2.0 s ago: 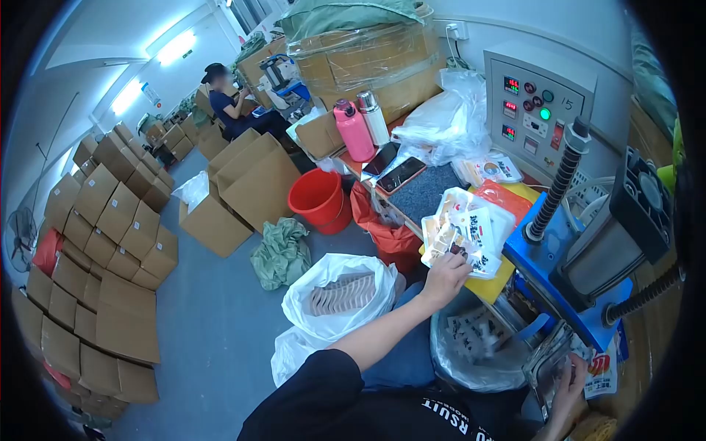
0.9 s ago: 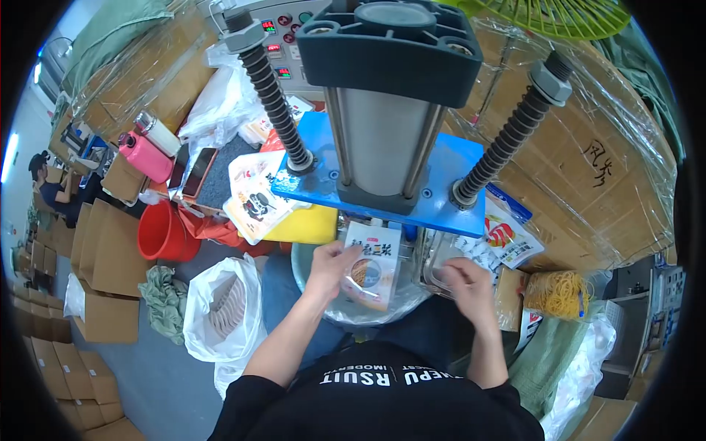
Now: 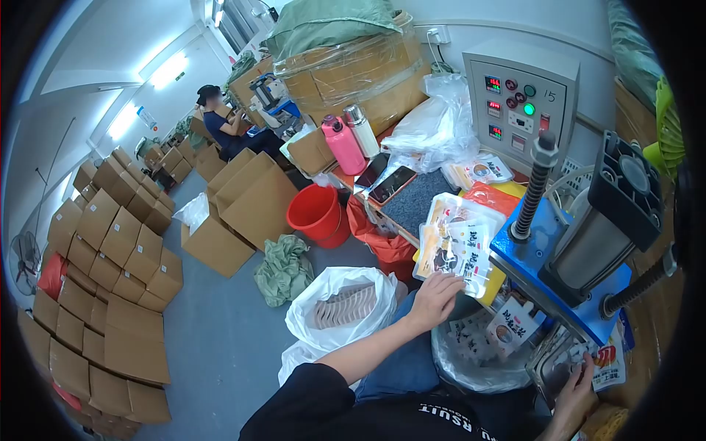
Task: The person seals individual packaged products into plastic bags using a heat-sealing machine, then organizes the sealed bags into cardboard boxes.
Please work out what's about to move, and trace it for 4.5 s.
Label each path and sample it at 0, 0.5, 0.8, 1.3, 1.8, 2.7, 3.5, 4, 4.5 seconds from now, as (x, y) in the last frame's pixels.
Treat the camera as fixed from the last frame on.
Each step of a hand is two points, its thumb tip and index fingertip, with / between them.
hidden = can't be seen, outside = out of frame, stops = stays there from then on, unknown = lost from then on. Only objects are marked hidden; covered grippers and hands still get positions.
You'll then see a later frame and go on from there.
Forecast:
printed white drink pouch: (453, 254) (484, 317) (511, 362) (511, 372) (498, 355) (512, 327) hidden hidden hidden
printed white drink pouch: hidden (455, 250) (455, 250) (455, 250) (455, 250) (464, 271) (505, 366) (507, 340) (510, 328)
printed white drink pouch: hidden hidden hidden hidden hidden hidden (474, 237) (474, 237) (475, 273)
small white plastic spout: hidden (550, 374) (538, 364) (540, 366) (527, 320) hidden hidden hidden hidden
small white plastic spout: hidden hidden hidden hidden hidden (573, 360) (531, 364) hidden hidden
left hand: (454, 296)/(463, 283) (488, 335)/(492, 328) (503, 367)/(501, 363) (500, 370)/(498, 367) (506, 333)/(508, 332) (455, 286)/(466, 277) (494, 365)/(501, 359) (512, 320)/(514, 321) (454, 303)/(468, 280)
right hand: (580, 368)/(587, 355) (551, 375)/(554, 364) (531, 366)/(536, 355) (545, 367)/(544, 356) (563, 366)/(568, 352) (570, 367)/(578, 356) (532, 367)/(535, 357) (564, 388)/(575, 374) (571, 374)/(581, 358)

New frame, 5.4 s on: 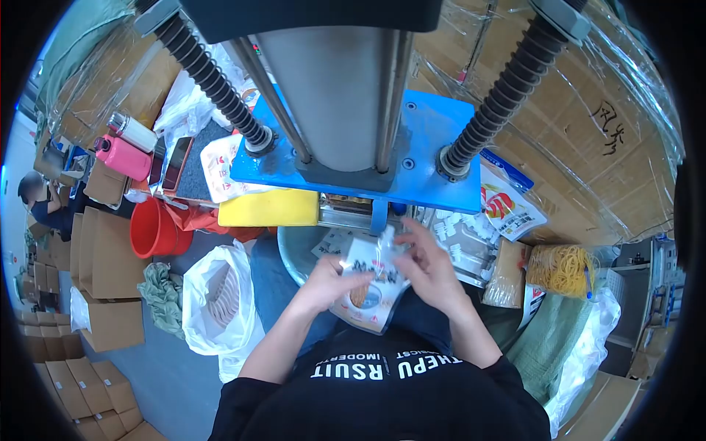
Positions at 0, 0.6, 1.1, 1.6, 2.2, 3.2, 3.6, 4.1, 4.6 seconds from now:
printed white drink pouch: (370, 284) (355, 238) (355, 238) hidden hidden hidden hidden hidden hidden
printed white drink pouch: hidden (227, 167) (255, 207) (371, 296) (355, 239) hidden hidden hidden hidden
printed white drink pouch: hidden hidden hidden (230, 170) (230, 170) (373, 297) (362, 271) (352, 236) (352, 236)
printed white drink pouch: hidden hidden hidden hidden hidden hidden (232, 170) (232, 170) (264, 203)
small white plastic spout: (387, 237) (372, 219) (359, 204) hidden hidden hidden hidden hidden hidden
small white plastic spout: hidden hidden (443, 248) (388, 254) hidden hidden hidden hidden hidden
small white plastic spout: hidden hidden hidden hidden hidden (388, 271) (373, 223) hidden hidden
left hand: (370, 278)/(373, 270) (295, 199)/(283, 186) (273, 227)/(272, 214) (368, 291)/(371, 283) (299, 204)/(287, 192) (369, 290)/(370, 287) (360, 254)/(365, 250) (323, 214)/(316, 219) (269, 220)/(268, 213)
right hand: (399, 260)/(401, 228) (462, 238)/(458, 228) (443, 243)/(441, 234) (388, 269)/(385, 239) (443, 240)/(440, 229) (392, 265)/(388, 257) (423, 236)/(424, 206) (454, 239)/(453, 226) (446, 237)/(441, 223)

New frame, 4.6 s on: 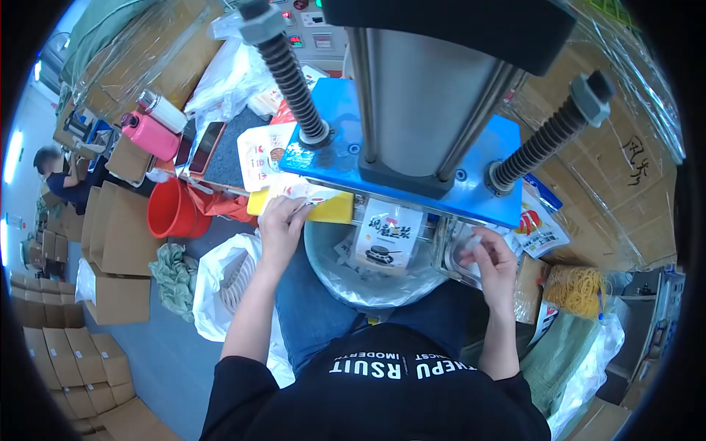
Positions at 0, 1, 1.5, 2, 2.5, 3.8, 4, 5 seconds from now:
printed white drink pouch: (300, 196) (388, 248) (386, 240) hidden hidden hidden hidden hidden
printed white drink pouch: hidden (270, 158) (299, 204) (366, 249) (407, 298) hidden hidden hidden
printed white drink pouch: hidden hidden hidden (291, 180) (291, 180) (367, 252) (392, 289) (388, 241)
small white plastic spout: hidden hidden hidden (475, 258) (425, 267) hidden hidden hidden
small white plastic spout: hidden hidden hidden hidden hidden (425, 259) (414, 273) hidden
left hand: (303, 213)/(302, 207) (386, 227)/(388, 224) (312, 247)/(314, 216) (355, 259)/(357, 250) (401, 291)/(400, 292) (361, 264)/(361, 252) (383, 286)/(381, 287) (373, 219)/(377, 220)
right hand: (476, 248)/(472, 234) (478, 247)/(482, 234) (493, 241)/(493, 237) (478, 253)/(477, 241) (432, 259)/(432, 245) (434, 263)/(428, 253) (420, 272)/(413, 262) (486, 254)/(490, 238)

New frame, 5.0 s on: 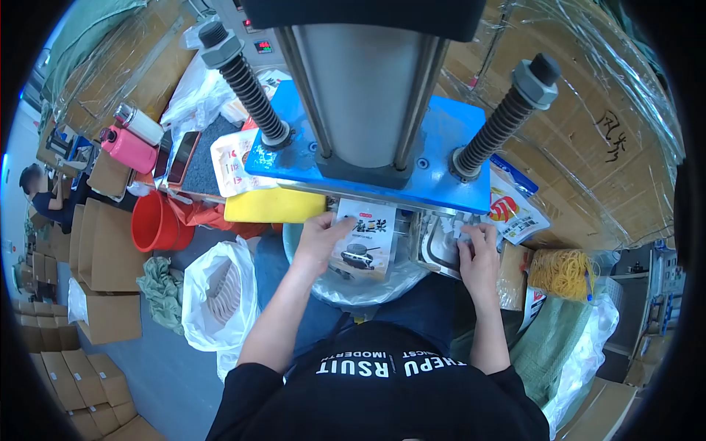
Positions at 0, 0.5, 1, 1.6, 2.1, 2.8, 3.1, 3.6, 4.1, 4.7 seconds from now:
printed white drink pouch: (240, 163) (272, 203) (378, 279) (366, 244) (363, 236) hidden hidden hidden hidden hidden
printed white drink pouch: hidden hidden (242, 164) (242, 164) (278, 208) (380, 294) (382, 283) (362, 240) (361, 236) hidden
printed white drink pouch: hidden hidden hidden hidden hidden hidden (242, 164) (242, 164) (269, 199) (368, 279)
small white plastic spout: hidden (465, 237) (404, 263) hidden hidden hidden hidden hidden hidden hidden
small white plastic spout: hidden hidden hidden hidden (464, 235) (399, 256) (401, 260) hidden hidden hidden
left hand: (346, 216)/(350, 217) (277, 228)/(279, 209) (363, 280)/(362, 274) (358, 223)/(363, 221) (281, 239)/(282, 218) (375, 286)/(375, 285) (376, 285)/(372, 283) (358, 227)/(361, 223) (282, 223)/(276, 195) (352, 281)/(354, 271)
right hand: (464, 244)/(467, 228) (470, 229)/(469, 221) (406, 256)/(405, 250) (452, 238)/(456, 224) (462, 236)/(461, 231) (403, 261)/(394, 245) (401, 266)/(390, 251) (446, 251)/(446, 236) (454, 236)/(460, 212) (401, 267)/(395, 253)

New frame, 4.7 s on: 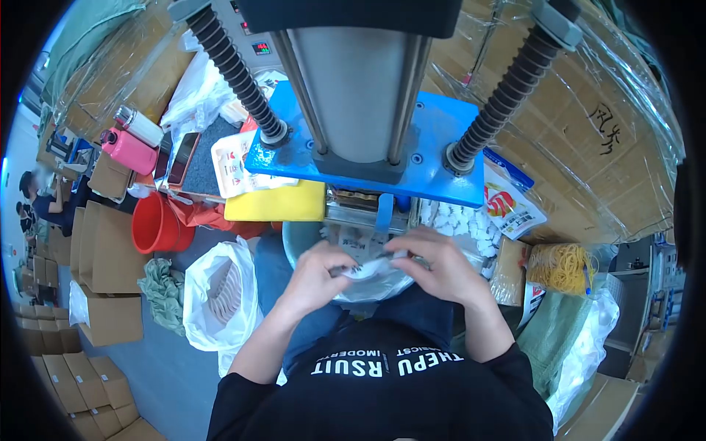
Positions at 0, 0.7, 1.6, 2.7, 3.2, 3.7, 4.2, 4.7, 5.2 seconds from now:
printed white drink pouch: (365, 272) (363, 244) hidden hidden hidden hidden hidden hidden hidden
printed white drink pouch: (240, 165) (240, 165) (335, 250) (372, 292) (361, 242) (358, 232) hidden hidden hidden
printed white drink pouch: hidden hidden hidden (242, 165) (242, 165) (268, 203) (336, 249) (360, 267) (310, 274)
small white plastic spout: hidden hidden hidden hidden (427, 216) (460, 223) (397, 252) hidden hidden
left hand: (351, 277)/(352, 267) (357, 222)/(359, 222) (345, 266)/(344, 260) (370, 285)/(374, 278) (358, 216)/(361, 211) (281, 233)/(282, 211) (342, 266)/(345, 253) (360, 242)/(363, 239) (299, 274)/(302, 273)
right hand: (399, 262)/(392, 248) (442, 241)/(441, 230) (405, 253)/(398, 243) (392, 267)/(387, 246) (429, 225)/(433, 209) (459, 228)/(458, 216) (401, 256)/(396, 240) (439, 238)/(439, 213) (450, 247)/(454, 234)

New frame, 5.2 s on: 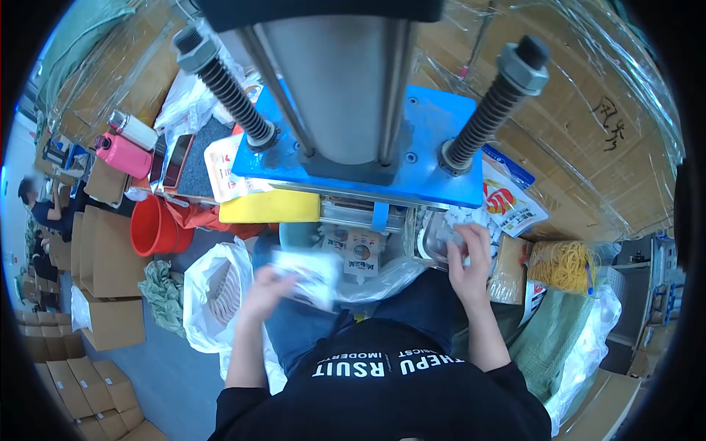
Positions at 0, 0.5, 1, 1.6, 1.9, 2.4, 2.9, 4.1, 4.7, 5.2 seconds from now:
printed white drink pouch: (306, 277) (279, 290) (264, 283) (258, 287) (265, 288) (196, 191) (319, 259) (347, 233) hidden hidden
left hand: (295, 276)/(298, 274) (270, 283)/(270, 283) (272, 282)/(269, 277) (271, 277)/(267, 274) (271, 274)/(269, 270) (220, 217)/(221, 197) (318, 270)/(319, 259) (263, 197)/(266, 198) (194, 111)/(189, 111) (199, 116)/(194, 112)
right hand: (448, 246)/(452, 232) (331, 257)/(328, 252) (333, 245)/(334, 243) (335, 270)/(333, 269) (351, 253)/(349, 248) (389, 277)/(386, 272) (396, 279)/(389, 266) (449, 238)/(448, 226) (446, 237)/(451, 230) (448, 238)/(454, 233)

